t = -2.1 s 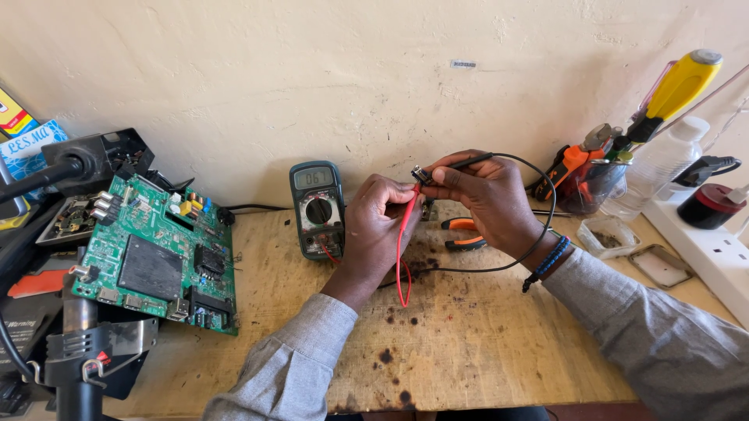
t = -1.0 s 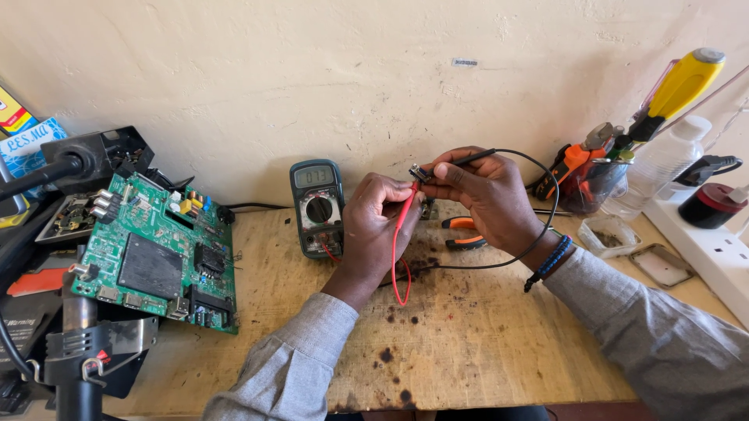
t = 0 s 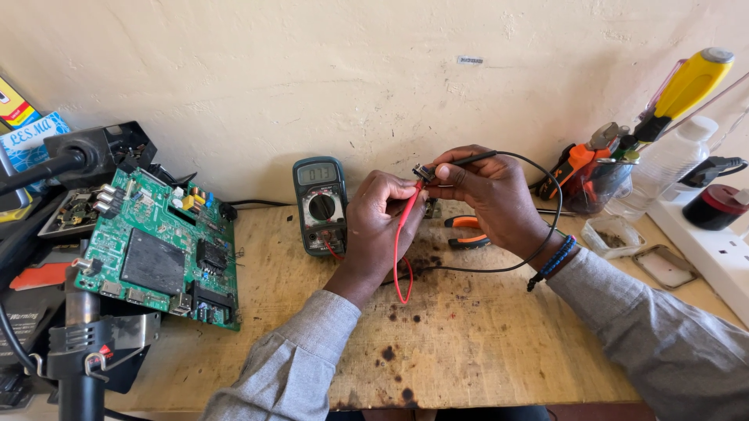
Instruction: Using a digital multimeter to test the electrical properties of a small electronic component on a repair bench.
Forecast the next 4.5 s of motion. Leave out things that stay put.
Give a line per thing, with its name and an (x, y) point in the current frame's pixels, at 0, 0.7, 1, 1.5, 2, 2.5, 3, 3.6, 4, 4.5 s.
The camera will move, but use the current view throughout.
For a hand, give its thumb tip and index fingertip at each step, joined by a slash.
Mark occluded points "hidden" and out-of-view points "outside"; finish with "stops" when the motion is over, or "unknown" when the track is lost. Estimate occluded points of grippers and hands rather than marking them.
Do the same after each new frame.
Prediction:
red multimeter probe: (410, 203) (379, 186) (376, 186) (377, 187) (378, 187) (378, 190) (380, 188) (383, 187) (387, 191) (387, 191)
left hand: (421, 193)/(410, 192) (412, 175)/(404, 162) (408, 173)/(401, 166) (408, 173)/(402, 167) (408, 173)/(401, 167) (415, 176)/(406, 171) (411, 179)/(403, 165) (419, 180)/(410, 166) (424, 187)/(417, 173) (422, 187)/(414, 170)

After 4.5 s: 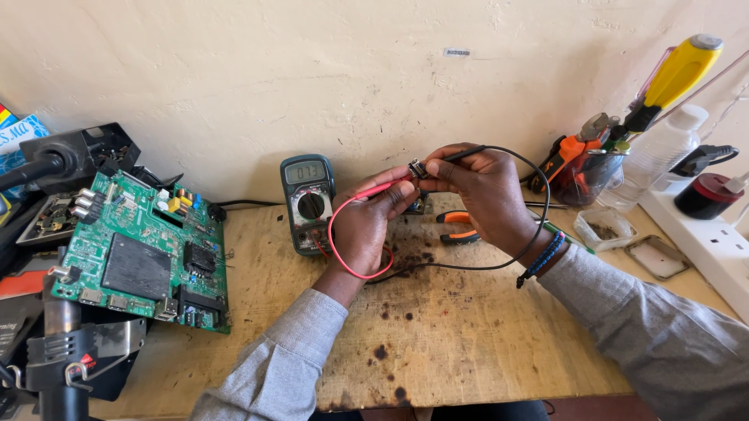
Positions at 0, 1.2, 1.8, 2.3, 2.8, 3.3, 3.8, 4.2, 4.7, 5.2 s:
left hand: (413, 183)/(404, 167) (399, 173)/(400, 161) (399, 175)/(400, 163) (400, 175)/(401, 163) (405, 176)/(403, 166) (409, 180)/(404, 169) (409, 180)/(403, 169) (408, 181)/(403, 170) (405, 177)/(401, 167) (398, 174)/(397, 164)

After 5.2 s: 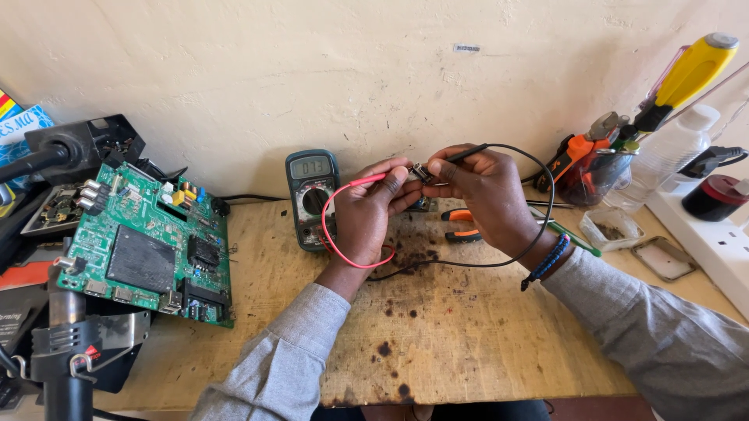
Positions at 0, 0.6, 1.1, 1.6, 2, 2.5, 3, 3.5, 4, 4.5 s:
left hand: (404, 170)/(404, 161) (402, 170)/(404, 162) (403, 171)/(404, 162) (404, 172)/(406, 163) (405, 173)/(407, 164) (405, 172)/(405, 164) (417, 178)/(412, 167) (420, 180)/(412, 167) (421, 181)/(413, 169) (408, 173)/(406, 162)

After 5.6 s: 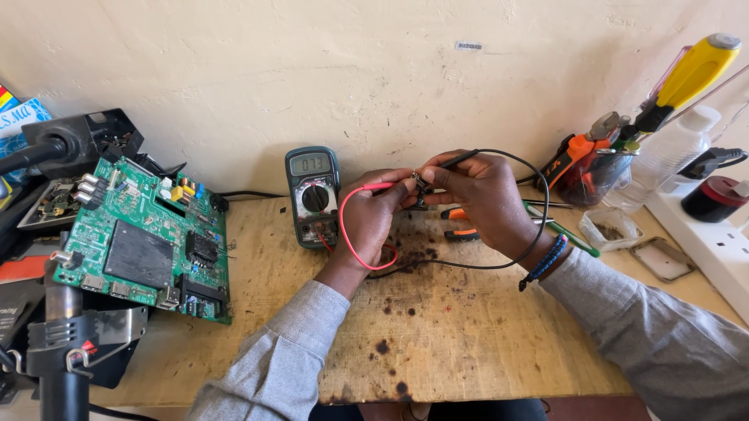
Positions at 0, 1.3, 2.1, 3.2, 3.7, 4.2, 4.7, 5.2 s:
black multimeter probe: (458, 159) (471, 153) (470, 153) (458, 162) stops
small black and silver electronic component: (421, 182) (428, 169) (427, 170) (419, 180) stops
left hand: (415, 180)/(411, 168) (403, 170)/(407, 158) (403, 171)/(407, 160) (413, 172)/(411, 166) stops
right hand: (422, 180)/(423, 174) (432, 162)/(434, 161) (432, 165)/(432, 163) (422, 176)/(421, 171) (426, 169)/(423, 168) (426, 171)/(424, 170) (426, 175)/(423, 171) (423, 177)/(423, 172)

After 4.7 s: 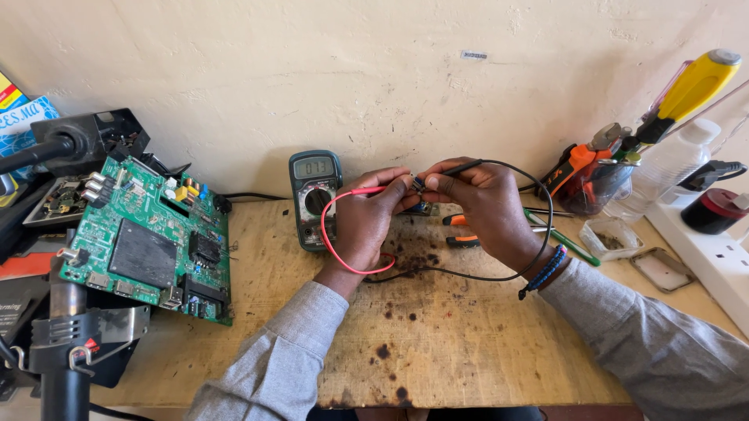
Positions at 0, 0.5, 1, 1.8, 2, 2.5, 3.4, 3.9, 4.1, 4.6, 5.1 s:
red multimeter probe: (371, 189) (371, 189) (380, 183) stops
black multimeter probe: (460, 167) (461, 163) (478, 154) stops
small black and silver electronic component: (418, 182) (422, 184) (429, 175) stops
right hand: (428, 181)/(426, 177) (426, 182)/(426, 178) (441, 164)/(441, 163) (444, 163)/(444, 161) (446, 161)/(445, 160) (445, 165)/(444, 164) (439, 171)/(439, 168) (439, 171)/(438, 170) (441, 171)/(441, 169) (444, 165)/(442, 165) (445, 164)/(441, 163)

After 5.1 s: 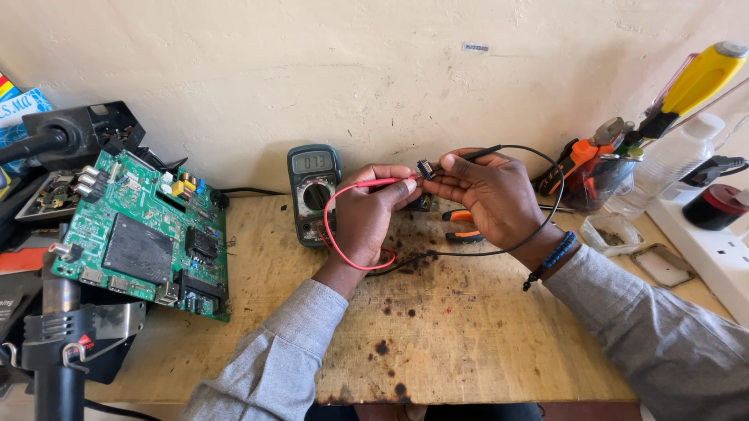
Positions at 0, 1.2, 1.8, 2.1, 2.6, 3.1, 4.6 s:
red multimeter probe: (379, 181) (376, 178) (376, 179) (377, 179) (361, 181) (372, 185) (375, 185)
black multimeter probe: (479, 153) (478, 153) (478, 154) (477, 154) (466, 158) stops
left hand: (415, 183)/(409, 171) (412, 177)/(404, 166) (412, 179)/(406, 168) (413, 181)/(407, 170) (393, 175)/(396, 168) (411, 172)/(412, 169) (416, 173)/(414, 168)
right hand: (445, 159)/(441, 158) (444, 161)/(441, 159) (442, 164)/(439, 161) (442, 164)/(441, 162) (429, 174)/(431, 172) stops

